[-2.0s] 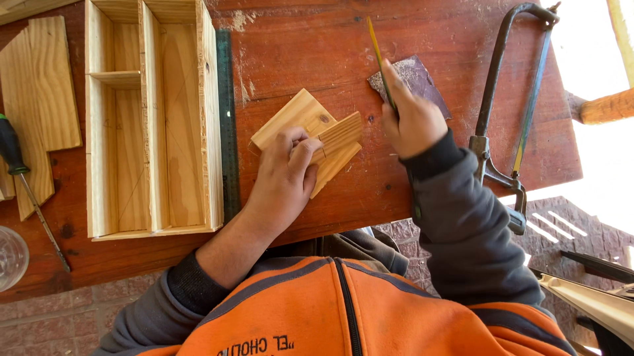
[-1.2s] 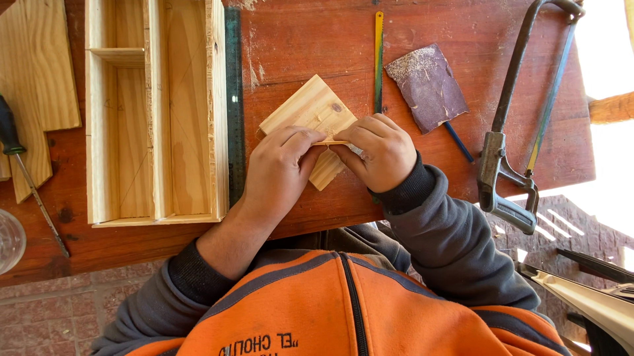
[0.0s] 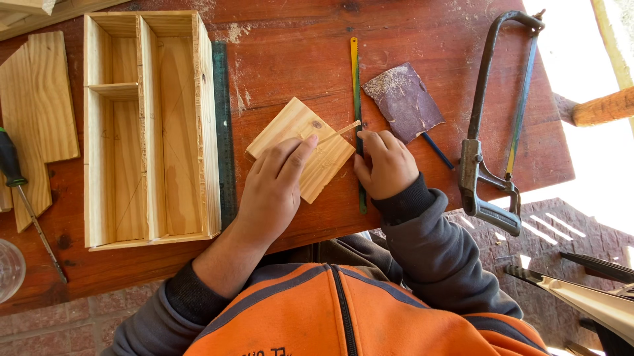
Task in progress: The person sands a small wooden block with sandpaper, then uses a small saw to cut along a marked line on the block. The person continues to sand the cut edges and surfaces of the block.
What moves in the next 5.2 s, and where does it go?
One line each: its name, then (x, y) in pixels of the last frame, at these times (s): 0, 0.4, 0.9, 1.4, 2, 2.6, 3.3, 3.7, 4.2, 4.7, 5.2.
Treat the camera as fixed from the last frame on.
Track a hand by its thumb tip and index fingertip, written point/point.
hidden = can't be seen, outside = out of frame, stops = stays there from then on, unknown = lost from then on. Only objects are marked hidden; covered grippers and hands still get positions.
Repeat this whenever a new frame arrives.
yellow and green hacksaw blade: (359, 123) (367, 115) (361, 120) (365, 121) (356, 181) (344, 188) (343, 191) (346, 190) (348, 193) (347, 192) (351, 187)
small narrow wooden block with saw cut: (322, 140) (301, 137) (316, 153) (330, 167) (336, 170) (335, 172) (336, 171) (334, 168) (335, 165) (335, 166) (335, 160)
left hand: (296, 159)/(316, 136) (309, 168)/(294, 121) (313, 178)/(316, 147) (328, 188)/(326, 158) (320, 188)/(328, 174) (328, 189)/(326, 176) (331, 190)/(325, 169) (331, 188)/(325, 170) (331, 186)/(324, 170) stops
right hand: (358, 157)/(361, 137) (376, 156)/(373, 131) (381, 159)/(383, 145) (379, 166)/(382, 141) (373, 211)/(365, 177) (362, 231)/(348, 188) (364, 230)/(346, 191) (364, 231)/(349, 191) (368, 233)/(351, 195) (370, 234)/(350, 197) (373, 229)/(354, 194)

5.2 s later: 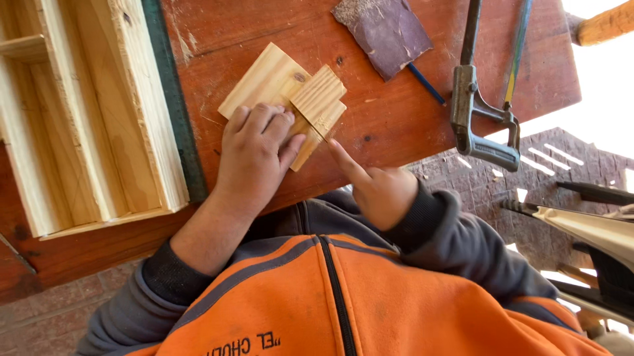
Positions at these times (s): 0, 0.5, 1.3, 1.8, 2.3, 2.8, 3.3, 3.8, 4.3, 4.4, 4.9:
yellow and green hacksaw blade: (325, 137) (314, 131) (312, 132) (300, 122) (287, 106) (335, 41) outside outside outside outside (324, 19)
small narrow wooden block with saw cut: (304, 108) (302, 111) (296, 109) (299, 108) (283, 96) (291, 108) (291, 107) (287, 111) (285, 111) (283, 111) (279, 123)
square pine board with knot: (281, 103) (281, 103) (281, 103) (281, 103) (261, 98) (271, 104) stops
left hand: (304, 134)/(291, 118) (301, 134)/(290, 119) (298, 135)/(286, 119) (297, 132)/(286, 118) (285, 124)/(274, 108) (288, 135)/(285, 107) (271, 115)/(281, 103) (280, 116)/(274, 110) (282, 114)/(275, 112) (280, 112)/(280, 107) (275, 145)/(267, 118)
right hand: (358, 182)/(332, 146) (346, 181)/(322, 140) (351, 177)/(327, 136) (348, 168)/(319, 126) (329, 153)/(301, 113) (348, 83)/(332, 27) (313, 107)/(309, 97) (292, 112)/(301, 107) (295, 112)/(301, 109) (293, 119)/(298, 86) (353, 83)/(355, 66)

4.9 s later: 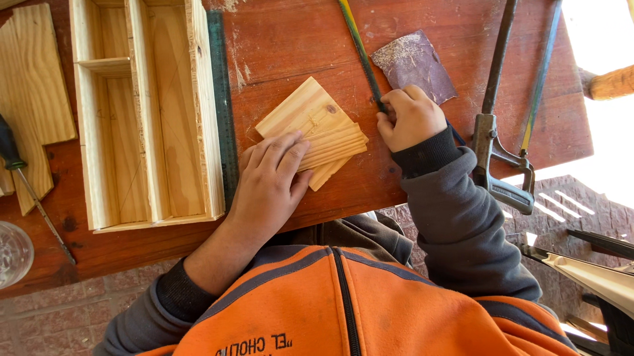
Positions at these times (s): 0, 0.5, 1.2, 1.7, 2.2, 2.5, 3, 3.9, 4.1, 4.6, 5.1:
yellow and green hacksaw blade: (367, 65) (371, 69) (357, 71) (329, 129) (330, 136) (330, 136) (327, 134) (333, 144) (346, 132) (373, 146) (403, 176)
small narrow wooden block with saw cut: (317, 150) (317, 139) (323, 143) (327, 135) (331, 138) (331, 133) (325, 128) (327, 130) (323, 137) (345, 138) (378, 171)
square pine board with knot: (311, 132) (311, 132) (311, 132) (311, 132) (311, 132) (311, 132) (311, 132) (311, 132) (311, 132) (311, 132) (348, 145)
left hand: (311, 169)/(307, 145) (311, 151)/(308, 135) (322, 155)/(310, 145) (320, 146)/(314, 140) (322, 147)/(311, 141) (323, 147)/(311, 141) (318, 141)/(307, 141) (317, 146)/(302, 146) (322, 156)/(305, 139) (345, 162)/(333, 132) (376, 191)/(377, 165)
right hand: (381, 118)/(384, 104) (385, 117)/(392, 98) (390, 136)/(393, 127) (363, 181)/(352, 148) (359, 191)/(344, 152) (356, 184)/(338, 149) (363, 185)/(337, 146) (363, 181)/(348, 153) (376, 178)/(364, 153) (390, 186)/(380, 149) (404, 213)/(397, 178)

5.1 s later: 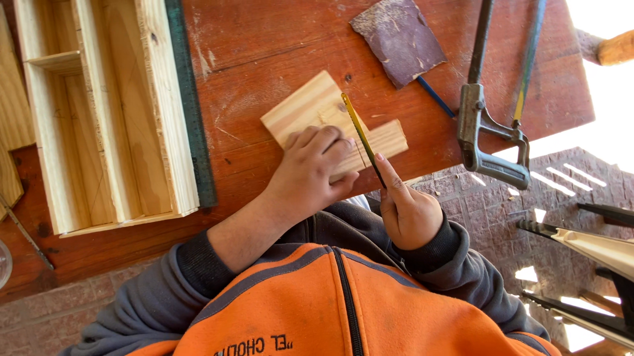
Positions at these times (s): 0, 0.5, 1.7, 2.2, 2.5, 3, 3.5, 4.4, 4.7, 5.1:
yellow and green hacksaw blade: (371, 154) (395, 170) (396, 180) (395, 171) (388, 163) (395, 179) (400, 184) (423, 180) (420, 176) (425, 175)
small narrow wooden block with saw cut: (357, 152) (390, 158) (386, 153) (384, 146) (385, 148) (386, 149) (384, 144) (368, 152) (366, 137) (367, 142)
square pine board with knot: (319, 126) (357, 131) (357, 132) (357, 132) (357, 132) (357, 132) (357, 132) (357, 132) (343, 131) (347, 124)
left hand: (356, 174)/(354, 146) (383, 180)/(382, 153) (377, 179)/(375, 158) (375, 174)/(370, 156) (374, 175)/(369, 158) (376, 174)/(369, 159) (375, 169)/(368, 153) (363, 166)/(371, 139) (356, 145)/(362, 123) (394, 193)/(393, 147)
right hand: (387, 195)/(377, 159) (405, 210)/(401, 178) (414, 220)/(403, 191) (411, 209)/(399, 178) (405, 201)/(391, 171) (409, 217)/(400, 186) (417, 223)/(404, 194) (431, 220)/(429, 185) (425, 212)/(423, 175) (427, 207)/(427, 170)

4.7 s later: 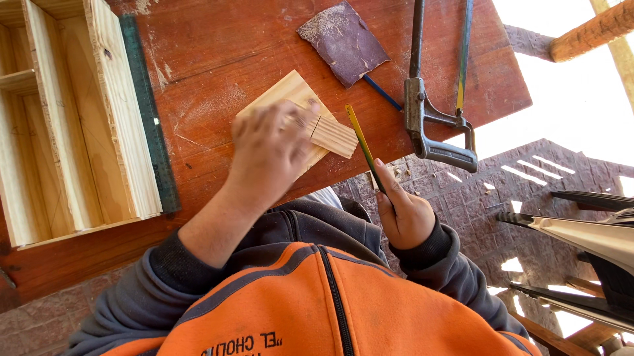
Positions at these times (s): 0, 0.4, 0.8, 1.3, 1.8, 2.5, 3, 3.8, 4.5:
yellow and green hacksaw blade: (371, 163) (376, 162) (368, 169) (343, 171) (336, 172) (338, 176) (339, 179) (337, 164) (345, 181)
small narrow wooden block with saw cut: (315, 130) (318, 135) (312, 136) (313, 147) (314, 142) (315, 150) (320, 153) (318, 144) (320, 152)
left hand: (307, 138)/(310, 117) (349, 181)/(341, 137) (288, 180)/(303, 178) (305, 171)/(301, 133) (312, 166)/(302, 134) (318, 169)/(308, 141) (321, 173)/(312, 147) (320, 165)/(308, 137) (322, 171)/(310, 141)
right hand: (381, 197)/(373, 162) (382, 192)/(377, 156) (378, 203)/(372, 172) (362, 213)/(346, 175) (352, 217)/(339, 175) (355, 216)/(341, 177) (353, 219)/(340, 183) (351, 208)/(339, 171) (362, 222)/(349, 185)

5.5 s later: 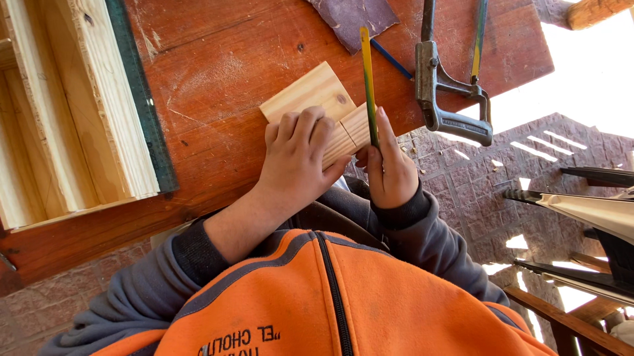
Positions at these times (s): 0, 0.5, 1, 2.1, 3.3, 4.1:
yellow and green hacksaw blade: (371, 107) (368, 139) (360, 134) (357, 129) (367, 147) (366, 155)
small narrow wooden block with saw cut: (337, 139) (353, 135) (352, 130) (350, 132) (352, 129) (345, 128)
right hand: (376, 150)/(383, 110) (372, 173)/(373, 141) (373, 170)/(365, 143) (370, 164)/(360, 136) (386, 183)/(373, 158) (388, 191)/(373, 164)

